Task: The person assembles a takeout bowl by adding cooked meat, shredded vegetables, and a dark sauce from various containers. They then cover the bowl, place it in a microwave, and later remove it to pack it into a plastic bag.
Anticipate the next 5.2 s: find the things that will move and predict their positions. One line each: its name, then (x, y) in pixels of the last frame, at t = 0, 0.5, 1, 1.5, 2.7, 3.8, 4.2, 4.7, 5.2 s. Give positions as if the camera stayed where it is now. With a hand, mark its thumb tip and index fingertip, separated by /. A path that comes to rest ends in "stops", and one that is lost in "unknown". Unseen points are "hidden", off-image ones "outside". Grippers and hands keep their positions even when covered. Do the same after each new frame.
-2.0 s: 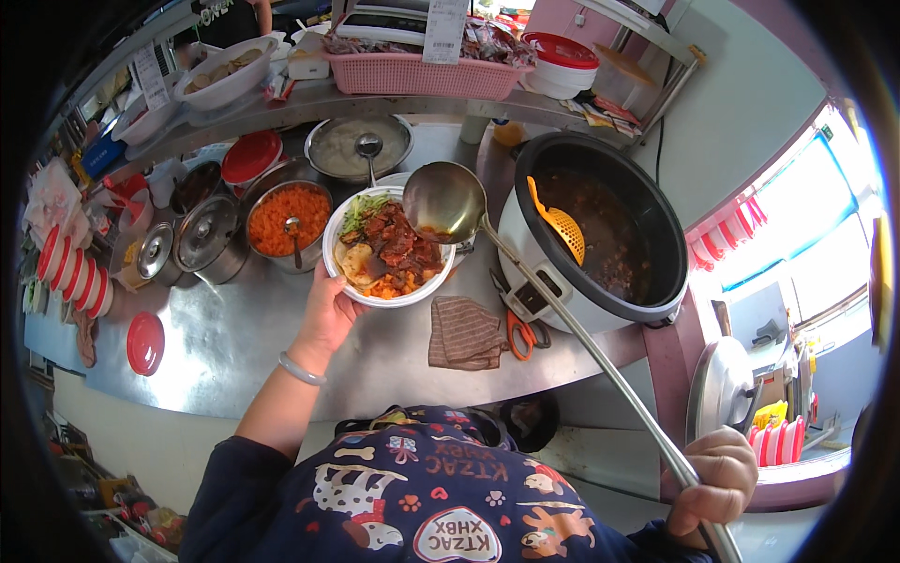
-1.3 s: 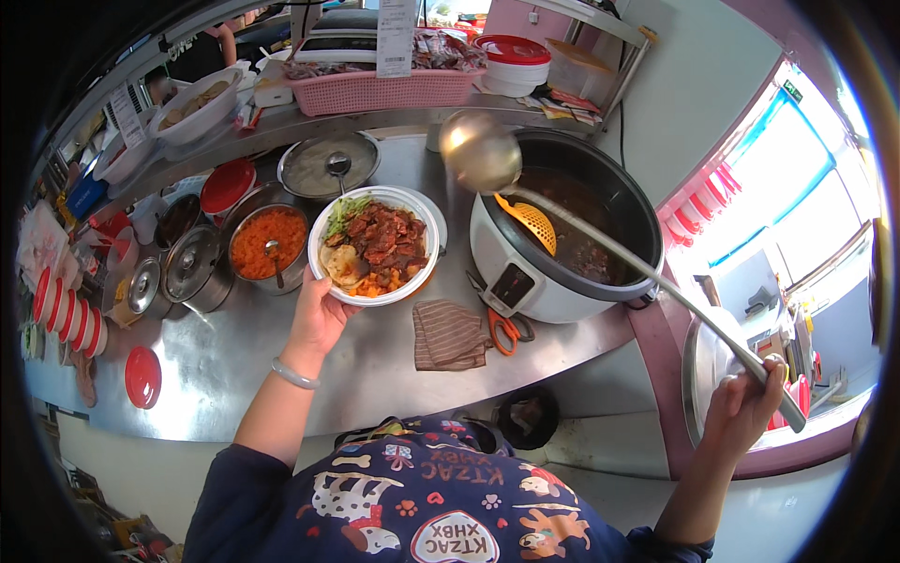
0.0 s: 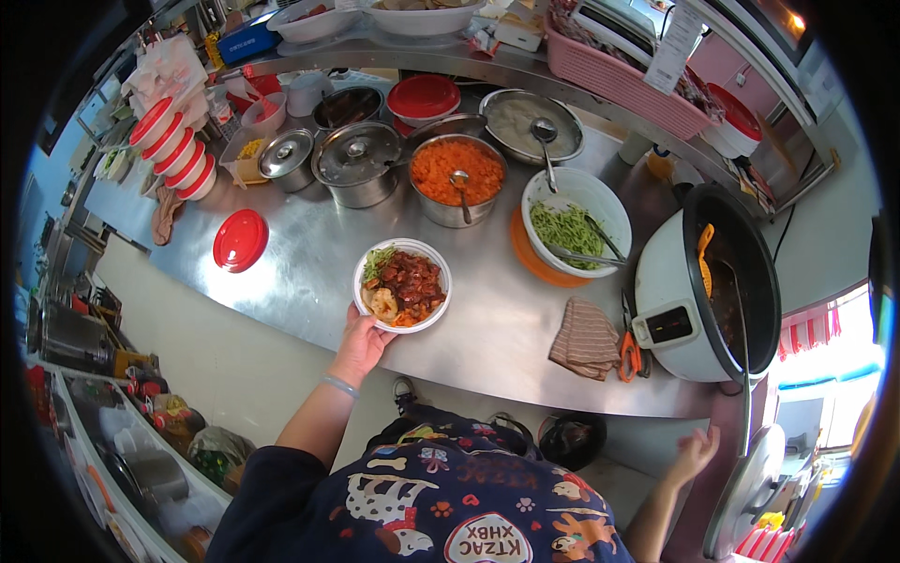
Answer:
white takeout bowl with food: (402, 284) (388, 268) (388, 268) (388, 268) (413, 303) (576, 167) (527, 24) outside outside
red plastic bowl lid: (240, 239) (240, 239) (269, 247) (380, 256) (413, 281) (623, 141) (549, 11) outside outside
left hand: (376, 316)/(368, 292) (304, 285)/(300, 271) (237, 270)/(238, 261) (337, 259)/(342, 259) (383, 314)/(392, 316) outside unknown
right hand: (693, 431)/(706, 421) (496, 393)/(497, 378) (435, 346)/(434, 324) (417, 260)/(425, 252) (431, 321)/(444, 295) (705, 233)/(670, 167) (659, 38)/(615, 19) outside outside

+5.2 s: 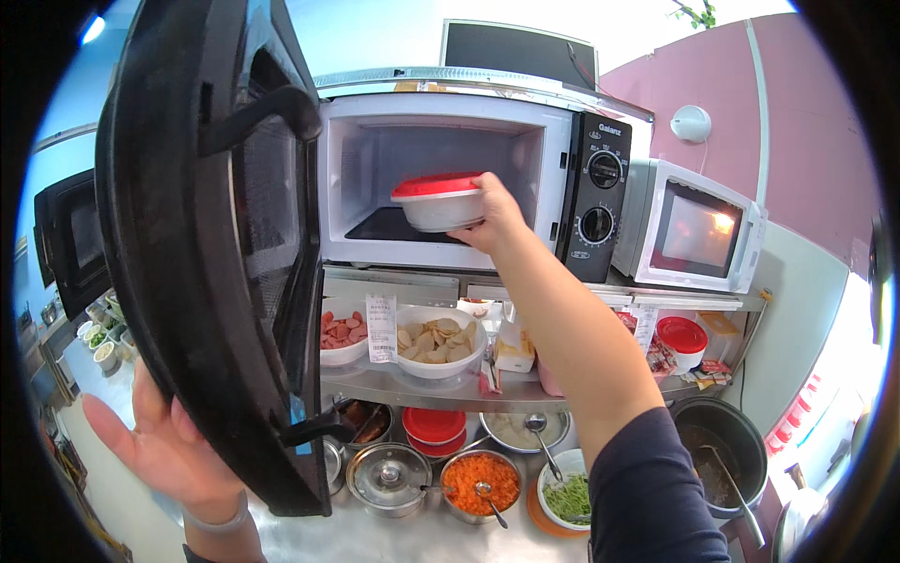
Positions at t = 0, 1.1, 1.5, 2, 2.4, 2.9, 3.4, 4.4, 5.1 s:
black microwave with hinged door: (218, 253) (460, 186) (454, 183) (458, 183) (614, 218) stops
left hand: (76, 402)/(145, 330) (386, 285)/(359, 232) unknown
right hand: (475, 179)/(468, 186) (600, 268)/(619, 246) (581, 261)/(607, 239) (577, 259)/(605, 237) (515, 502)/(507, 498) outside outside outside (779, 428)/(780, 418)

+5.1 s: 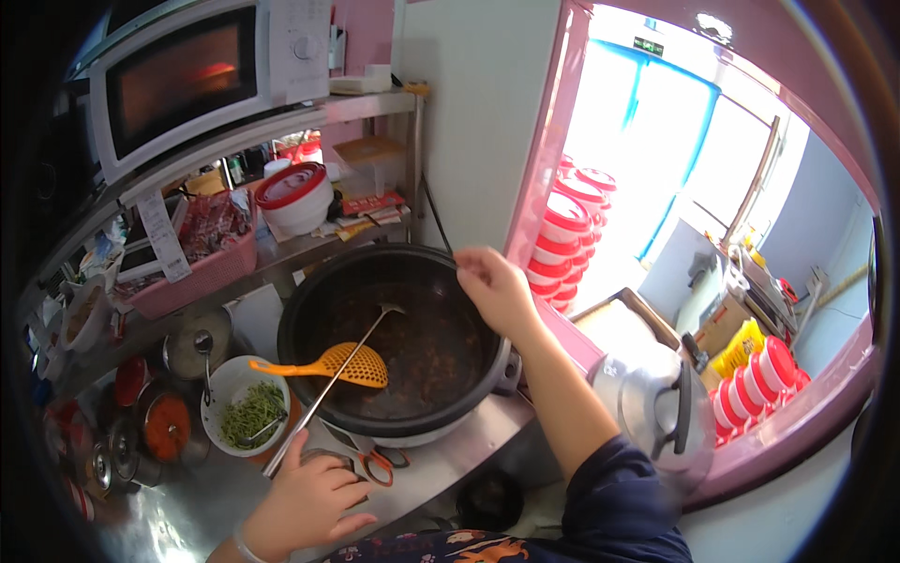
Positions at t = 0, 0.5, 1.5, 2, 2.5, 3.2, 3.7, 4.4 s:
large steel cooker lid with black handle: (651, 415) (651, 415) (645, 430) (618, 361) (370, 305) (387, 333) (380, 334) (380, 334)
left hand: (376, 520)/(369, 496) (336, 472)/(332, 453) (375, 475)/(366, 464) (297, 534)/(293, 523) outside (288, 511)/(280, 503) (387, 430)/(380, 407) (390, 436)/(375, 419)
right hand: (461, 273)/(462, 255) (418, 121)/(419, 112) (675, 391)/(689, 354) (674, 312)/(668, 266) (379, 242)/(391, 213) (369, 262)/(382, 252) (390, 83)/(394, 83) (393, 81)/(393, 79)

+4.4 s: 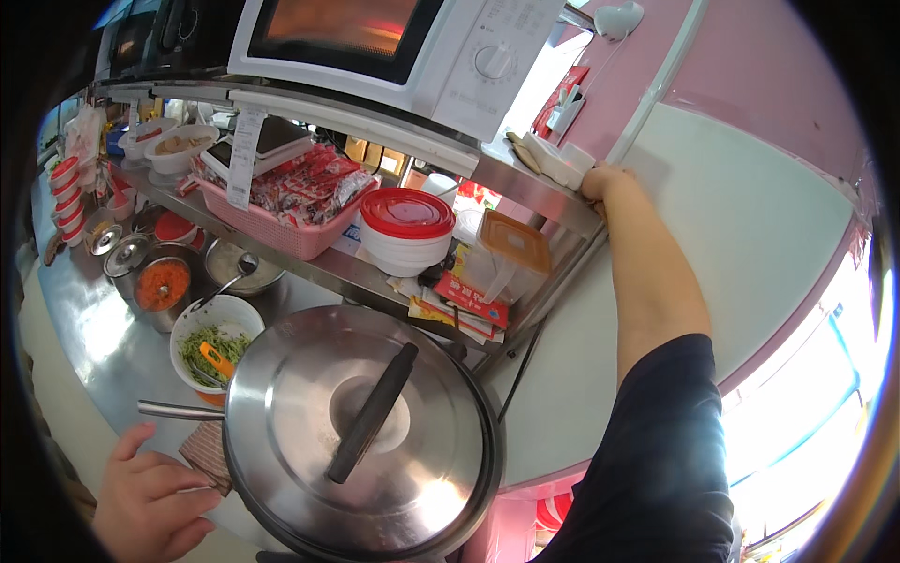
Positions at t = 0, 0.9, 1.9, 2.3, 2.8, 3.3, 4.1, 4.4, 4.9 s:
black power plug with cord: (589, 190) (605, 150) (588, 136) (583, 146) stops
brown striped cloth: (205, 450) (205, 450) (205, 450) (205, 450) (205, 450) (205, 450) (209, 453) (212, 449) (227, 457)
left hand: (210, 525)/(207, 506) (297, 531)/(312, 517) (247, 499)/(255, 484) (243, 503)/(251, 486) (200, 514)/(199, 491) (100, 396)/(113, 383) (121, 421)/(129, 421) (96, 410)/(103, 401) (87, 395)/(94, 390)
right hand: (595, 185)/(597, 184) (610, 151)/(620, 142) (600, 131)/(583, 126) (581, 126)/(577, 132) (607, 111)/(607, 104) outside/(384, 496) (251, 491)/(252, 484) (253, 474)/(247, 471) (292, 483)/(284, 481)

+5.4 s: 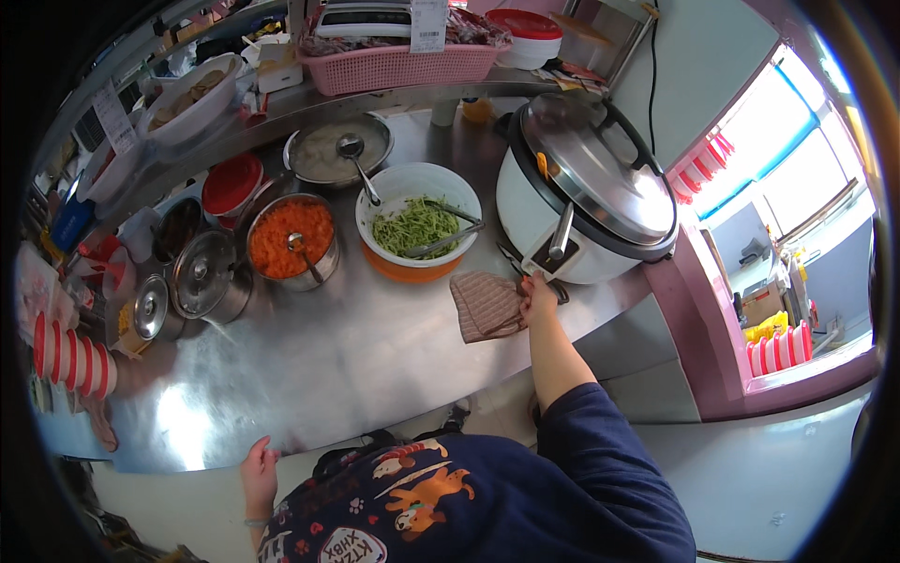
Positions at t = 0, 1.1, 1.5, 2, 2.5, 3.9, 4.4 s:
brown striped cloth: (487, 305) (296, 391) (215, 408) (286, 370) (451, 331) (458, 329) (458, 329)
left hand: (269, 452)/(268, 439) (301, 445)/(295, 427) (247, 423)/(220, 406) (329, 398)/(309, 371) (371, 366)/(374, 374) (153, 264)/(157, 257) (174, 251)/(174, 251)
right hand: (537, 269)/(528, 278) (335, 412)/(320, 403) (431, 374)/(425, 367) (446, 371)/(451, 345) (455, 376)/(462, 342) (352, 394)/(352, 391) (359, 393)/(359, 392)

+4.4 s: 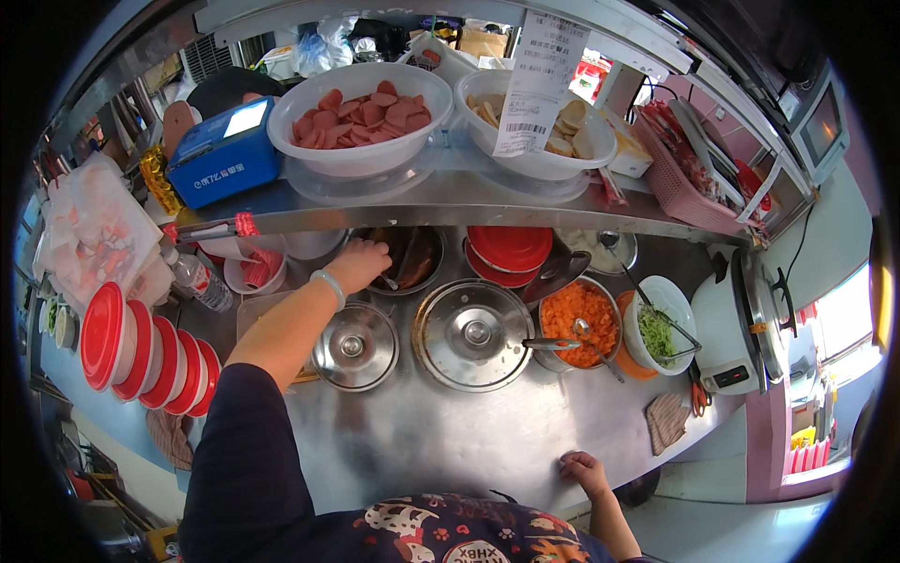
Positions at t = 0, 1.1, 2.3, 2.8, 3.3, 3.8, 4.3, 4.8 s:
metal tongs: (399, 267) (413, 280) (397, 293) (397, 293) (397, 293) hidden hidden hidden
white plastic bag: hidden hidden (98, 225) (96, 225) (95, 225) (223, 307) (496, 512) (548, 479)
left hand: (378, 271)/(377, 270) (421, 265)/(416, 259) (153, 239)/(144, 224) (147, 231)/(141, 234) (132, 223)/(132, 228) (363, 356)/(363, 346) (486, 497)/(457, 461) (399, 517)/(447, 494)

